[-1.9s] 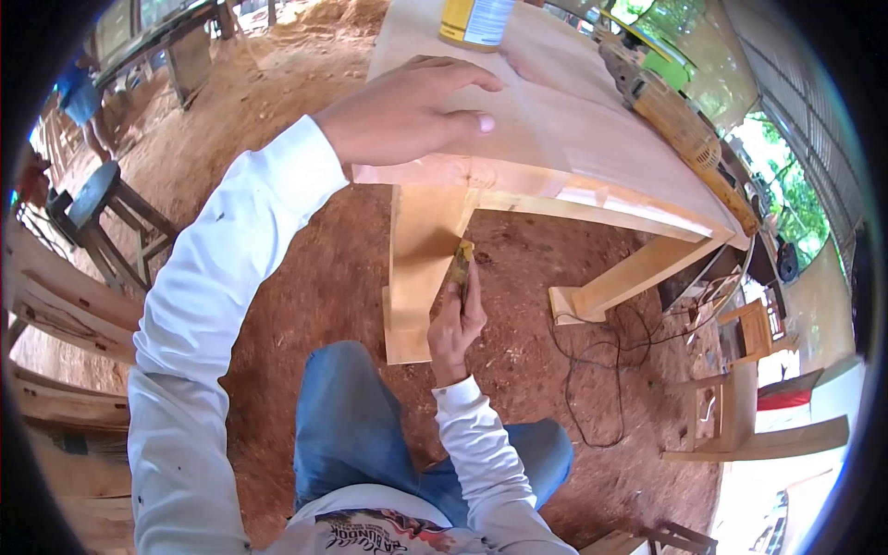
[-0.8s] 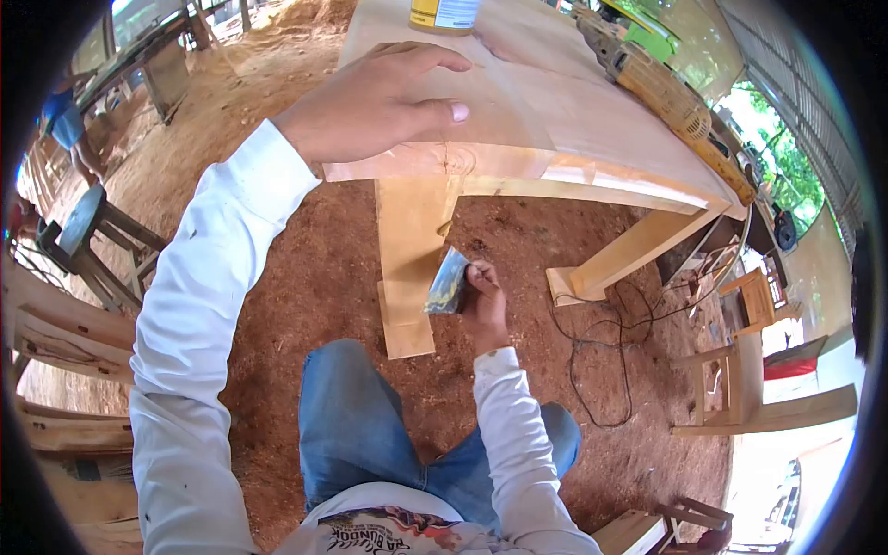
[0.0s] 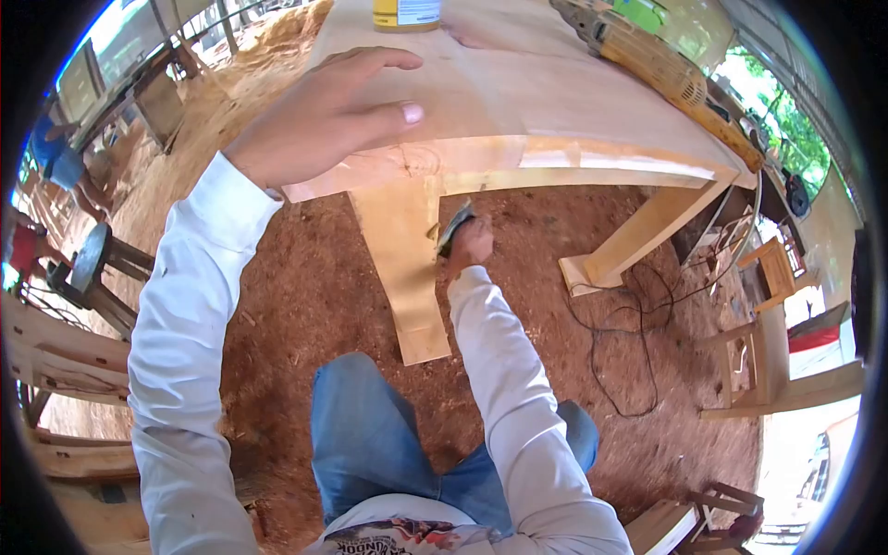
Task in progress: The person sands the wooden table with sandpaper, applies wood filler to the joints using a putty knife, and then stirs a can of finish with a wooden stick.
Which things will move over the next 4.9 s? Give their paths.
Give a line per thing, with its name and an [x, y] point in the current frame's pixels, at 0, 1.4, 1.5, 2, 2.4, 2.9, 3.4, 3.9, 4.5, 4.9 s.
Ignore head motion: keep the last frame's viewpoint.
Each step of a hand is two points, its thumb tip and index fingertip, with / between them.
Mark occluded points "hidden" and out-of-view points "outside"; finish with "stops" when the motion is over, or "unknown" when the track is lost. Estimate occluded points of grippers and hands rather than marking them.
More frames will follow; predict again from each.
filler-stained metal putty scraper: [454, 229] [428, 268] [427, 266] [431, 265] [466, 292] [521, 320] [576, 345] [820, 390] hidden hidden
left hand: [409, 110]/[411, 65] [404, 114]/[409, 63] [405, 114]/[411, 63] [406, 116]/[407, 62] [401, 116]/[408, 64] [385, 118]/[407, 64] [423, 120]/[419, 76] [504, 137]/[483, 85] unknown
right hand: [482, 213]/[473, 221] [439, 265]/[438, 253] [441, 261]/[437, 246] [452, 266]/[452, 244] [485, 292]/[486, 280] [536, 324]/[537, 314] [587, 350]/[584, 335] [819, 400]/[806, 377] outside outside

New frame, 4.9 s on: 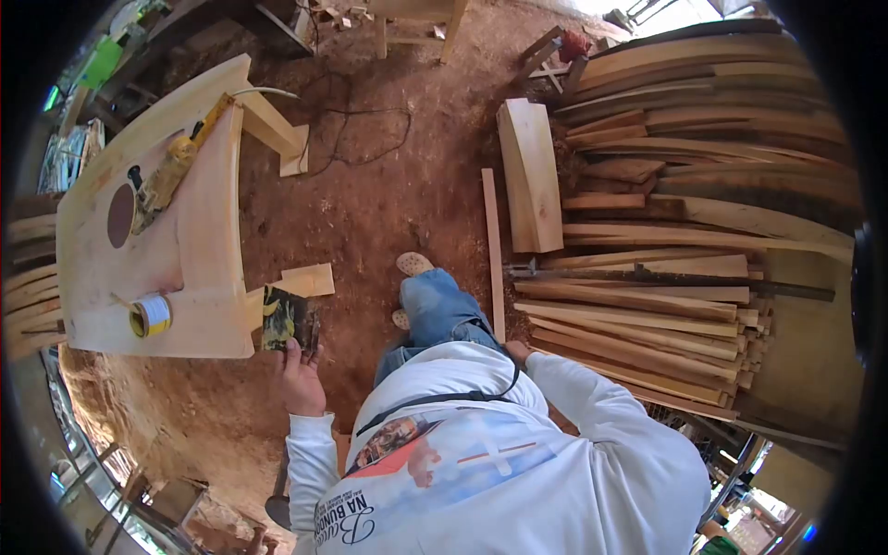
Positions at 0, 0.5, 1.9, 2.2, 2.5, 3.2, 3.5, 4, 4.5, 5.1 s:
filler-stained metal putty scraper: [289, 321] [274, 346] [217, 302] [223, 302] [220, 300] [220, 300] [220, 300] [220, 300] [220, 300] hidden
yellow can with wooden stick: [150, 315] [150, 315] [150, 315] [150, 315] [150, 315] [144, 314] [153, 319] [147, 299] [123, 186] [202, 59]
red carpenter's pencil: hidden hidden [246, 120] [245, 134] [242, 135] [249, 84] [222, 97] [218, 169] [267, 104] [339, 41]
yellow electric disc sander: [164, 178] [164, 178] [164, 178] [164, 178] [164, 178] [164, 178] [169, 176] [162, 192] stops
left hand: [289, 342]/[288, 330] [280, 367]/[277, 351] [222, 314]/[225, 309] [224, 311]/[227, 308] [211, 317]/[204, 337] [145, 305]/[120, 323] [150, 312]/[125, 340] [148, 297]/[111, 320] [130, 186]/[91, 185] [213, 55]/[178, 53]
right hand: [494, 350]/[494, 354] [498, 354]/[498, 344] [254, 154]/[262, 152] [261, 166]/[264, 161] [258, 163]/[262, 158] [256, 94]/[262, 91] [229, 103]/[230, 95] [225, 172]/[237, 161] [270, 110]/[283, 109] [339, 52]/[342, 60]

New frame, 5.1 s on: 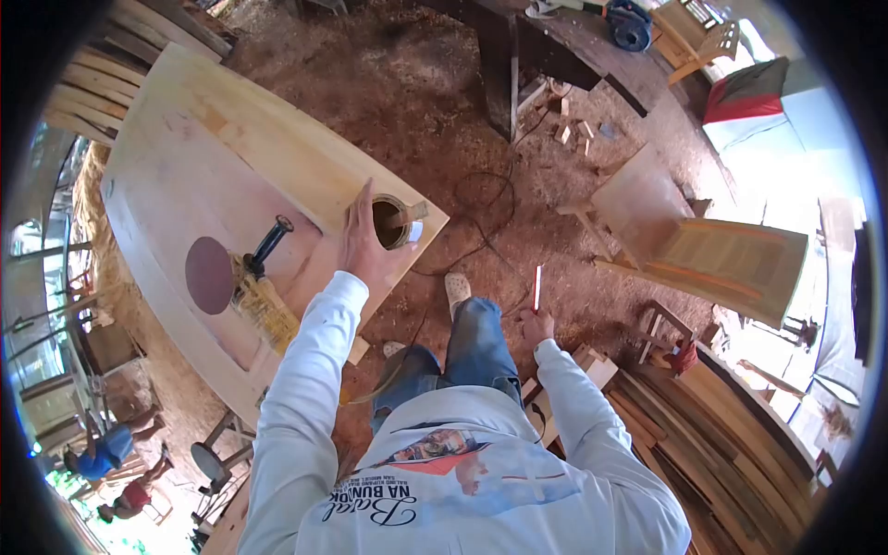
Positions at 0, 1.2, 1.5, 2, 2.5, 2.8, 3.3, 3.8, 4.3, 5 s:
yellow can with wooden stick: [394, 223] [388, 249] [381, 250] [381, 246] [374, 251] [376, 252] [386, 244] stops
red carpenter's pencil: [537, 289] [515, 264] [512, 262] [511, 273] [507, 279] [511, 278] [522, 274] [522, 267] [522, 266] [468, 223]
left hand: [410, 244]/[368, 180] [431, 270]/[410, 245] [402, 253]/[404, 249] [416, 255]/[412, 244] [400, 275]/[406, 258] [404, 272]/[406, 259] [412, 250]/[409, 237] [414, 250]/[408, 235] [417, 258]/[413, 241] [411, 240]/[403, 222]
right hand: [523, 311]/[518, 316] [499, 276]/[495, 275] [496, 273]/[491, 270] [495, 286]/[490, 282] [491, 293]/[487, 288] [492, 289]/[486, 287] [498, 261]/[491, 271] [502, 254]/[494, 255] [501, 254]/[495, 252] [452, 217]/[452, 203]

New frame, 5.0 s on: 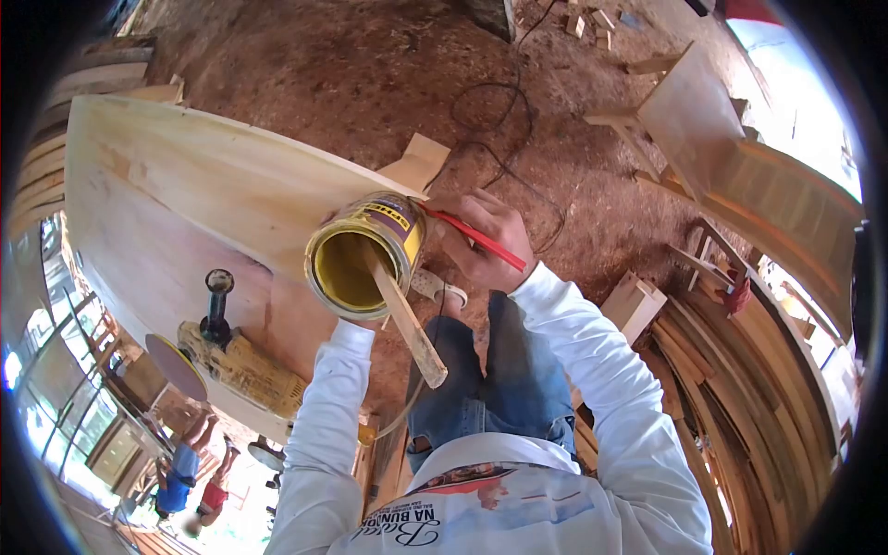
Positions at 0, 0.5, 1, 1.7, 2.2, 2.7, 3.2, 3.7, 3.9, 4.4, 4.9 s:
red carpenter's pencil: [475, 237] [480, 244] [494, 269] [473, 240] [473, 237] [471, 299] [489, 272] [487, 271] [483, 272] [479, 265] [439, 153]
left hand: [393, 250]/[374, 224] [393, 251]/[373, 224] [397, 256]/[374, 227] [397, 256]/[370, 225] [398, 258]/[369, 223] [397, 258]/[364, 222] [397, 257]/[361, 220] [397, 258]/[358, 218] [397, 258]/[358, 218] [399, 258]/[357, 216] [399, 257]/[356, 211]
right hand: [444, 229]/[438, 205] [450, 236]/[440, 209] [465, 262]/[462, 239] [442, 233]/[436, 208] [442, 232]/[431, 204] [447, 295]/[445, 270] [455, 270]/[455, 248] [452, 268]/[455, 251] [450, 269]/[454, 253] [445, 266]/[448, 250] [416, 185]/[421, 179]

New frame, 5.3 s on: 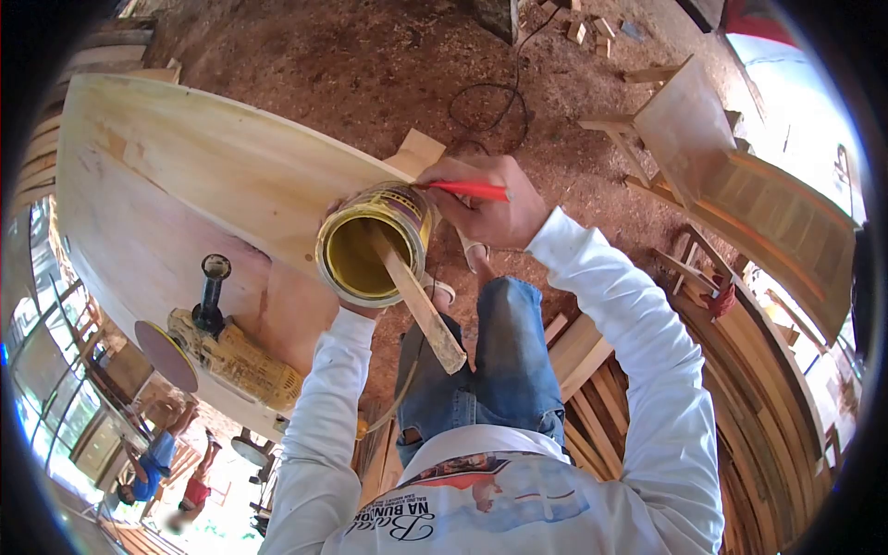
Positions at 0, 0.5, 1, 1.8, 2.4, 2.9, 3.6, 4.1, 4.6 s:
red carpenter's pencil: [465, 189] [470, 257] [479, 251] [484, 247] [487, 256] [485, 249] [479, 259] [478, 276] [477, 278]
left hand: [402, 246]/[357, 198] [414, 247]/[361, 198] [408, 247]/[363, 200] [405, 247]/[356, 201] [410, 247]/[354, 195] [408, 253]/[357, 205] [406, 259]/[375, 216] stops
right hand: [436, 196]/[431, 184] [445, 238]/[440, 209] [446, 233]/[443, 206] [445, 228]/[441, 205] [450, 235]/[449, 216] [453, 235]/[456, 215] [453, 241]/[459, 225] [454, 257]/[462, 239] [452, 262]/[460, 244]

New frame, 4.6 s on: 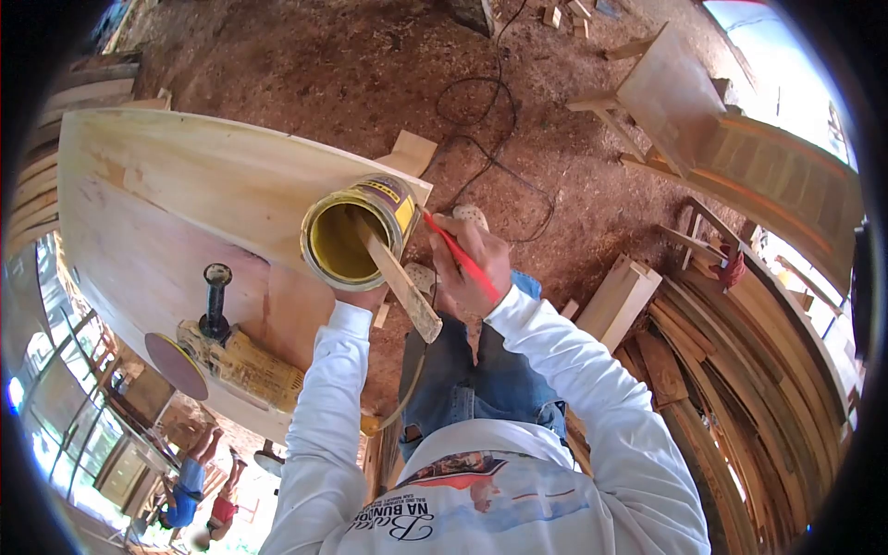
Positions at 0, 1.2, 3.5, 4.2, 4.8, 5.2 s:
yellow can with wooden stick: [359, 232] [361, 234] [583, 373] [496, 50] [137, 97] [100, 61]
red carpenter's pencil: [462, 255] [465, 232] [696, 252] [683, 60] outside outside
left hand: [401, 250]/[359, 209] [399, 248]/[362, 211] [598, 384]/[562, 344] [587, 98]/outside [195, 49]/[97, 113] [132, 23]/[76, 83]
right hand: [436, 243]/[441, 224] [435, 220]/[438, 205] [679, 250]/[679, 251] [655, 66]/[643, 55] outside outside

